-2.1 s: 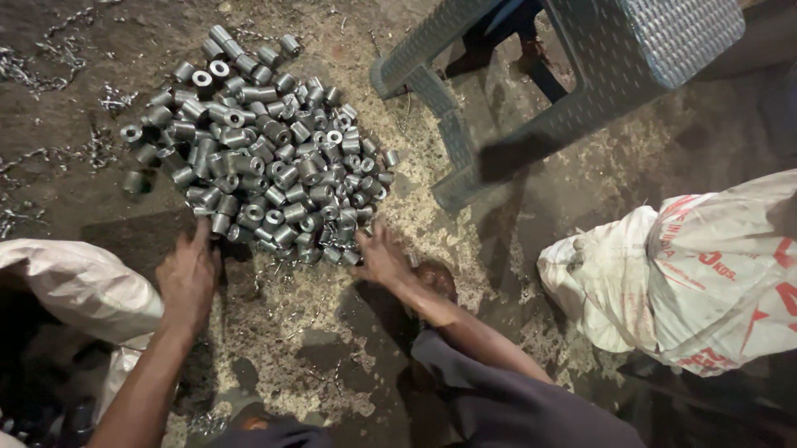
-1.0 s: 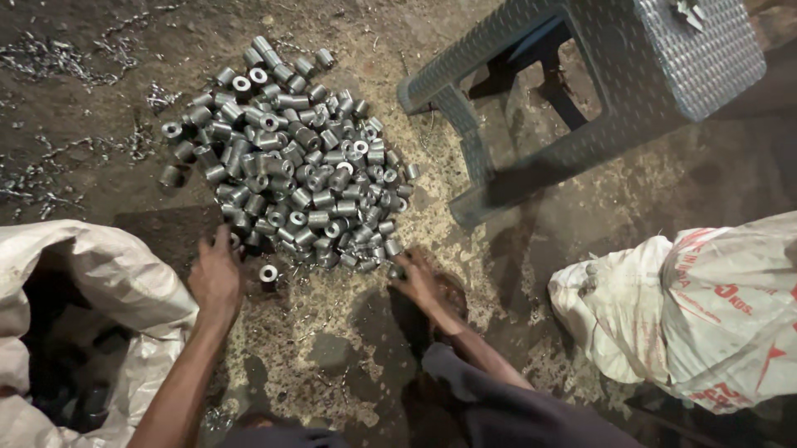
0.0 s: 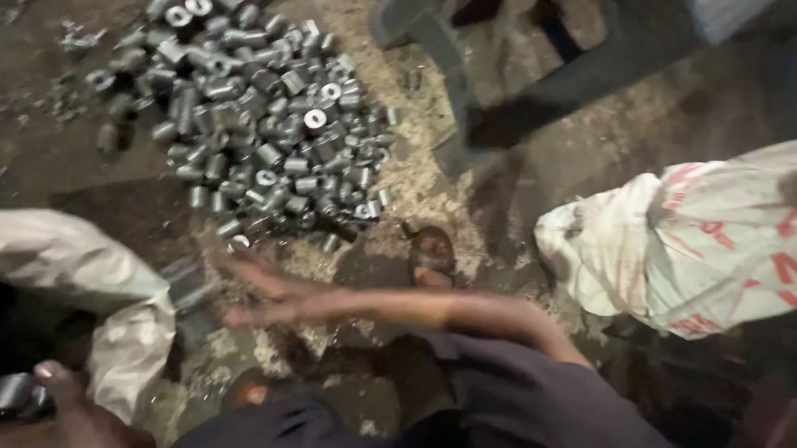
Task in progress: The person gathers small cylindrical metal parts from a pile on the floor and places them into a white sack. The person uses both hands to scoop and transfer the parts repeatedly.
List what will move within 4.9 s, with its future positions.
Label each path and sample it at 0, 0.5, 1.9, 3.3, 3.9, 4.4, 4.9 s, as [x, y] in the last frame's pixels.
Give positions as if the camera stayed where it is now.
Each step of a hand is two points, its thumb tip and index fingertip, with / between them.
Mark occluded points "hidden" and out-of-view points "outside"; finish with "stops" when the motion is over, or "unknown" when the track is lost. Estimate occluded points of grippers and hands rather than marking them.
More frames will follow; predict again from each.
handful of steel bushings: hidden hidden [207, 199] [206, 226] [304, 355] [276, 314] [283, 312]
handful of steel bushings: hidden hidden [375, 199] [411, 237] [191, 312] hidden hidden
handful of steel bushings: hidden hidden hidden hidden hidden [409, 225] [368, 242]
left hand: [72, 358]/[53, 359] [253, 229]/[234, 204] [231, 213]/[216, 174] [212, 224]/[192, 195] [278, 336]/[291, 325] [257, 286]/[294, 298] [256, 291]/[291, 288]
right hand: [259, 309]/[227, 260] [332, 228]/[345, 172] [362, 235]/[358, 196] [427, 219]/[403, 224] [262, 303]/[240, 269] [402, 235]/[411, 216] [353, 253]/[376, 249]

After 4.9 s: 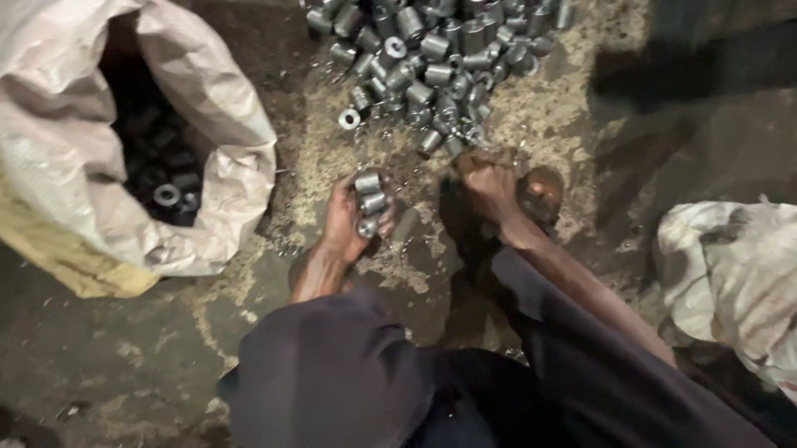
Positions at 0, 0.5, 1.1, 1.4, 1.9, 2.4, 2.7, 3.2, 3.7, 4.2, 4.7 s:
handful of steel bushings: [370, 203] [310, 212] [131, 173] hidden hidden hidden hidden hidden hidden hidden hidden
handful of steel bushings: [473, 162] [459, 149] hidden hidden hidden hidden hidden hidden hidden hidden hidden
handful of steel bushings: hidden hidden hidden [351, 118] [354, 86] [357, 120] [343, 120] [343, 115] [312, 137] [356, 161] [363, 187]
handful of steel bushings: hidden hidden hidden hidden hidden hidden hidden hidden [495, 82] [502, 82] [504, 96]
left hand: [351, 173]/[385, 182] [288, 184]/[317, 185] [87, 190]/[92, 167] [352, 147]/[303, 104] [362, 116]/[370, 81] [369, 148]/[370, 115] [339, 148]/[363, 106] [365, 126]/[360, 99] [342, 132]/[316, 129] [369, 167]/[355, 140] [389, 181]/[380, 176]
right hand: [453, 167]/[479, 172] [434, 160]/[457, 138] [315, 178]/[322, 149] [456, 119]/[482, 91] [539, 95]/[537, 93] [484, 119]/[507, 58] [462, 113]/[475, 50] [460, 102]/[482, 63] [477, 106]/[478, 66] [470, 133]/[483, 62] [477, 127]/[497, 76]

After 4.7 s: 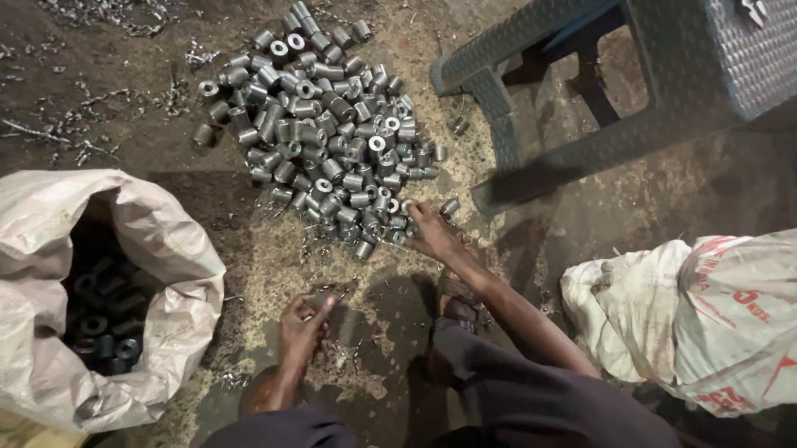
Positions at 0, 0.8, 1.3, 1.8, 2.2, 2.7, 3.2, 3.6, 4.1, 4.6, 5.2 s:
handful of steel bushings: [308, 310] [295, 335] [194, 362] hidden hidden hidden hidden hidden hidden hidden hidden
handful of steel bushings: [412, 214] [437, 265] hidden hidden hidden hidden hidden hidden hidden hidden hidden
handful of steel bushings: hidden hidden hidden hidden hidden [297, 217] [298, 224] [301, 236] [289, 241] [283, 280] [328, 291]
handful of steel bushings: hidden hidden hidden hidden hidden hidden [397, 218] [394, 223] [399, 223] [411, 232] [402, 252]
left hand: [331, 299]/[322, 297] [282, 323]/[296, 314] [166, 333]/[173, 322] [331, 232]/[277, 198] [353, 228]/[325, 190] [304, 239]/[311, 208] [297, 243]/[314, 217] [295, 245]/[311, 212] [278, 248]/[295, 220] [279, 281]/[284, 266] [276, 273]/[335, 263]
right hand: [397, 240]/[404, 201] [434, 242]/[418, 250] [336, 274]/[325, 254] [382, 225]/[394, 182] [381, 241]/[387, 193] [383, 238]/[391, 197] [387, 234]/[395, 198] [383, 242]/[398, 201] [397, 238]/[395, 206] [407, 240]/[408, 217] [407, 262]/[394, 240]

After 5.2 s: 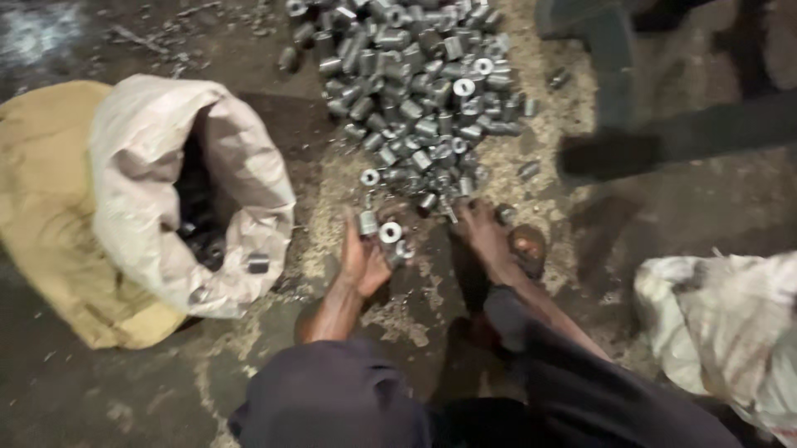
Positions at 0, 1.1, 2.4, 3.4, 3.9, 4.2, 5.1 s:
handful of steel bushings: hidden [345, 111] [339, 107] [220, 240] hidden hidden hidden
handful of steel bushings: hidden hidden hidden hidden hidden [287, 14] [291, 34]
left hand: [340, 210]/[398, 210] [363, 269]/[331, 239] [361, 122]/[343, 92] [225, 236]/[185, 238] [330, 63]/outside [307, 72]/outside [309, 64]/[299, 21]
right hand: [469, 220]/[461, 196] [475, 211]/[464, 162] [468, 193]/[478, 159] [461, 154]/[458, 134] [485, 150]/[512, 90] [474, 151]/[500, 89] [490, 138]/[509, 103]

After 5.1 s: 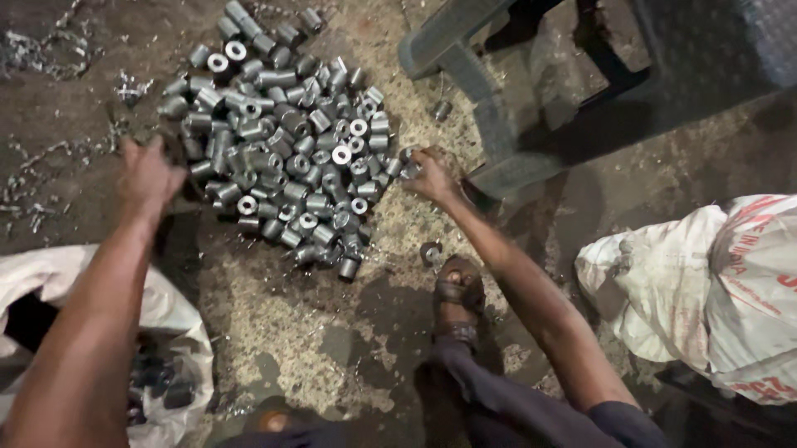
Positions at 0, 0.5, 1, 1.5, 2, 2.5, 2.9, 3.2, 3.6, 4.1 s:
handful of steel bushings: [162, 144] [169, 167] [254, 360] [169, 373] hidden hidden hidden hidden hidden hidden
handful of steel bushings: [410, 164] [410, 165] [438, 249] hidden hidden hidden hidden hidden hidden hidden
handful of steel bushings: hidden hidden hidden hidden [298, 259] [300, 259] [297, 320] [245, 391] hidden hidden
handful of steel bushings: hidden hidden hidden hidden [410, 209] [407, 212] [437, 256] [398, 269] hidden hidden
left hand: [189, 167]/[167, 129] [188, 167]/[166, 138] [248, 330]/[251, 312] [195, 359]/[156, 355] [307, 262]/[288, 246] [310, 257]/[293, 239] [291, 308]/[299, 288] [220, 375]/[231, 373] [243, 318]/[172, 329] [331, 261]/[325, 229]
right hand: [395, 181]/[403, 144] [400, 183]/[403, 159] [465, 215]/[428, 222] [398, 201]/[404, 178] [413, 224]/[403, 199] [400, 217]/[401, 187] [431, 265]/[435, 255] [369, 283]/[381, 267] [387, 163]/[398, 129] [392, 204]/[399, 151]

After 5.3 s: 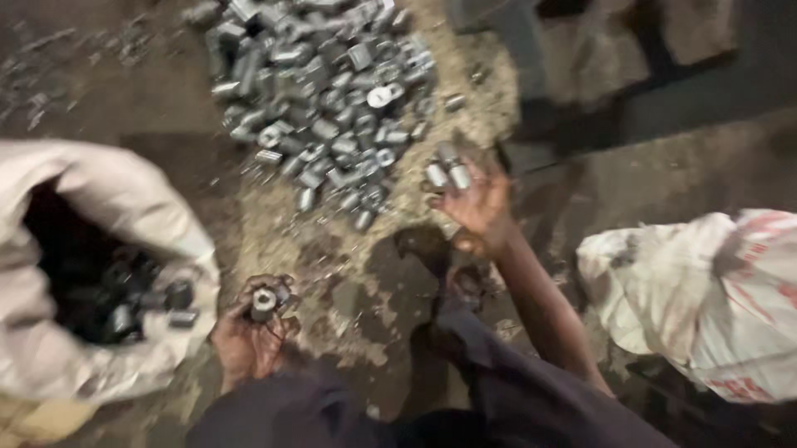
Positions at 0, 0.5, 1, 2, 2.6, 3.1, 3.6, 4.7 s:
handful of steel bushings: [267, 300] [149, 296] hidden hidden hidden hidden hidden hidden
handful of steel bushings: hidden hidden hidden [273, 168] [282, 211] [295, 214] [132, 315] hidden
handful of steel bushings: hidden hidden [465, 84] [440, 172] [420, 212] [439, 212] [334, 231] hidden
left hand: [244, 296]/[266, 287] [167, 280]/[74, 295] [299, 177]/[271, 136] [291, 177]/[286, 143] [289, 183]/[288, 174] [314, 195]/[292, 188] [117, 305]/[110, 299] [316, 175]/[316, 134]
right hand: [485, 154]/[446, 140] [409, 107]/[400, 94] [429, 92]/[453, 69] [419, 189]/[428, 160] [411, 222]/[417, 192] [447, 202]/[438, 191] [383, 214]/[382, 193] [374, 191]/[398, 130]

